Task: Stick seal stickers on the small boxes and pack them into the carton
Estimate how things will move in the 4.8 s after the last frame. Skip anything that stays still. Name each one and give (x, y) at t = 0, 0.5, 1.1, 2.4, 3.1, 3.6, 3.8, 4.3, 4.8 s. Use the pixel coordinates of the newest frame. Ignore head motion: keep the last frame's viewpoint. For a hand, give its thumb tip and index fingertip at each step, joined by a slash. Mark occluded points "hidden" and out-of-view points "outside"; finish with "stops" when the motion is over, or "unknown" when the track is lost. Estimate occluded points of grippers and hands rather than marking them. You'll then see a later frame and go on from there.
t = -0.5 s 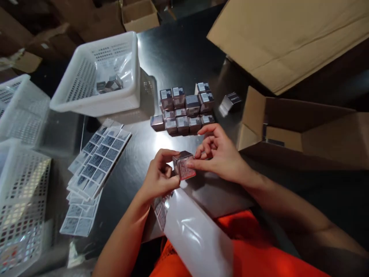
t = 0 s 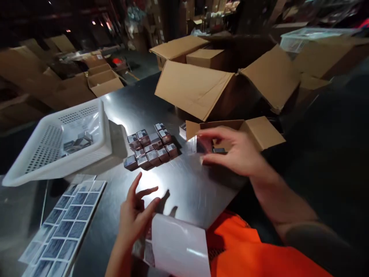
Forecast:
small glossy box: (202, 145) (220, 134) hidden hidden hidden hidden hidden hidden hidden
small glossy box: (134, 142) (134, 142) (134, 142) (122, 156) (152, 177) (150, 190) (155, 189) (160, 192) (160, 192)
white sticker backing sheet: (176, 246) (176, 246) (176, 246) (145, 211) (167, 225) stops
square seal sticker: hidden hidden hidden (113, 120) (139, 143) (158, 160) (157, 177) (154, 193) (154, 193)
left hand: (159, 195)/(141, 173) (155, 191)/(148, 173) (131, 186)/(129, 176) (126, 185)/(122, 176) (147, 193)/(131, 185) (150, 196)/(138, 184) (155, 196)/(144, 184) (159, 199)/(150, 184) (160, 200)/(150, 184)
right hand: (200, 156)/(195, 135) (220, 140)/(217, 133) (177, 170)/(174, 153) (121, 162)/(114, 124) (146, 176)/(147, 175) (159, 168)/(162, 160) (157, 173)/(161, 164) (154, 189)/(158, 164) (154, 189)/(159, 165)

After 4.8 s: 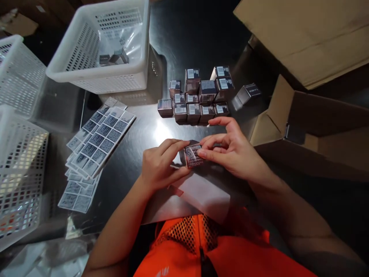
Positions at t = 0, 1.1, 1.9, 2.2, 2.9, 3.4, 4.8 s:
small glossy box: (193, 155) (167, 134) (178, 139) (193, 153) (192, 152) (192, 152) (329, 113)
white sticker backing sheet: (199, 195) (180, 167) (198, 176) (198, 183) (199, 202) (199, 202) (201, 195)
square seal sticker: (194, 155) (167, 131) hidden hidden hidden hidden hidden
square seal sticker: hidden hidden (210, 152) (197, 154) (195, 154) (195, 153) hidden
left hand: (195, 165)/(189, 143) (173, 139)/(160, 129) (176, 151)/(170, 131) unknown
right hand: (197, 152)/(209, 126) (181, 169)/(175, 163) (220, 147)/(228, 147) (204, 148)/(216, 123) (200, 148)/(214, 126) (201, 148)/(215, 127) (339, 122)/(331, 106)

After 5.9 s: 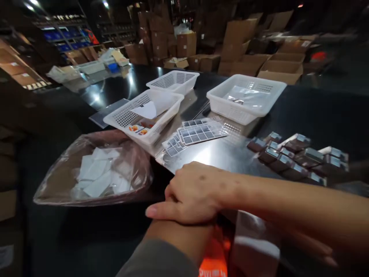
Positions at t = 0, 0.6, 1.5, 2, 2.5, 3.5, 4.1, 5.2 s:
small glossy box: (310, 157) (310, 157) (310, 157) (310, 157) (310, 157) (310, 157) (310, 157) (279, 176)
white sticker backing sheet: hidden (277, 171) (284, 183) (288, 161) (293, 159) (256, 174) (249, 166) (266, 182)

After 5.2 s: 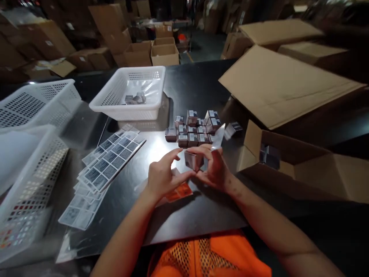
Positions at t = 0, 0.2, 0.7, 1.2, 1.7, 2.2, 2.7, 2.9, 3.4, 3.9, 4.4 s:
small glossy box: (194, 159) (190, 164) (186, 162) (192, 166) (192, 167) (192, 167) (192, 167) (191, 167) (176, 152) stops
white sticker backing sheet: (172, 192) (172, 192) (172, 192) (172, 192) (172, 192) (172, 192) (172, 192) (172, 192) (177, 184) (176, 189) (173, 191)
square seal sticker: (218, 137) (212, 155) (212, 147) (198, 166) (195, 165) (195, 166) (195, 166) (194, 167) hidden hidden hidden
left hand: (191, 171)/(181, 151) (197, 179)/(185, 150) (189, 174)/(182, 155) (193, 180)/(187, 157) (195, 180)/(187, 158) (195, 181)/(188, 158) (195, 181)/(188, 159) (195, 180)/(187, 158) (184, 160)/(170, 146) (180, 156)/(168, 148) (181, 156)/(169, 148)
right hand: (193, 166)/(193, 148) (191, 173)/(188, 160) (215, 159)/(221, 150) (201, 162)/(207, 143) (199, 162)/(207, 144) (199, 161)/(207, 145) (198, 161)/(207, 144) (198, 160)/(208, 143) (184, 178)/(182, 175) (185, 178)/(182, 176) (189, 177)/(185, 179)

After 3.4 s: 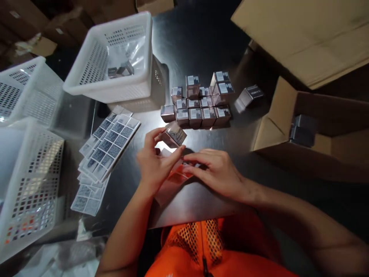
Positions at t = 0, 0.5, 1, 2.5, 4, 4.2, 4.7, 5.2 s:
small glossy box: (174, 136) (172, 138) (173, 138) (192, 146) (196, 150) stops
white sticker backing sheet: (174, 178) (174, 184) (171, 185) (168, 205) (179, 183) stops
square seal sticker: hidden hidden hidden (242, 91) (197, 152) stops
left hand: (183, 147)/(164, 131) (178, 142)/(164, 133) (179, 142)/(165, 133) (190, 158)/(186, 131) (189, 155)/(187, 139) stops
right hand: (184, 168)/(182, 164) (186, 167)/(181, 166) (191, 165)/(186, 169) (200, 157)/(249, 102) (201, 146)/(211, 117) (200, 145)/(212, 120) stops

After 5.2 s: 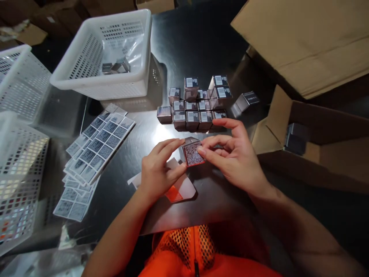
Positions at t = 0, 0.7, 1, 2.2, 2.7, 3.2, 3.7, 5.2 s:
small glossy box: (193, 152) (190, 161) (258, 163) (329, 140) hidden hidden hidden hidden
white sticker backing sheet: (173, 188) (173, 188) (173, 188) (173, 188) (156, 183) (157, 182) (165, 185) (164, 184)
left hand: (186, 159)/(183, 141) (183, 165)/(184, 147) (189, 171)/(198, 153) (180, 155)/(176, 137) (154, 137)/(151, 159) (162, 136)/(157, 163) (171, 149)/(160, 151) (158, 142)/(159, 143)
right hand: (197, 148)/(211, 124) (199, 167)/(203, 128) (259, 175)/(257, 140) (325, 135)/(323, 129) (274, 140)/(281, 121) (168, 173)/(172, 153) (182, 164)/(182, 147) (206, 124)/(217, 108)

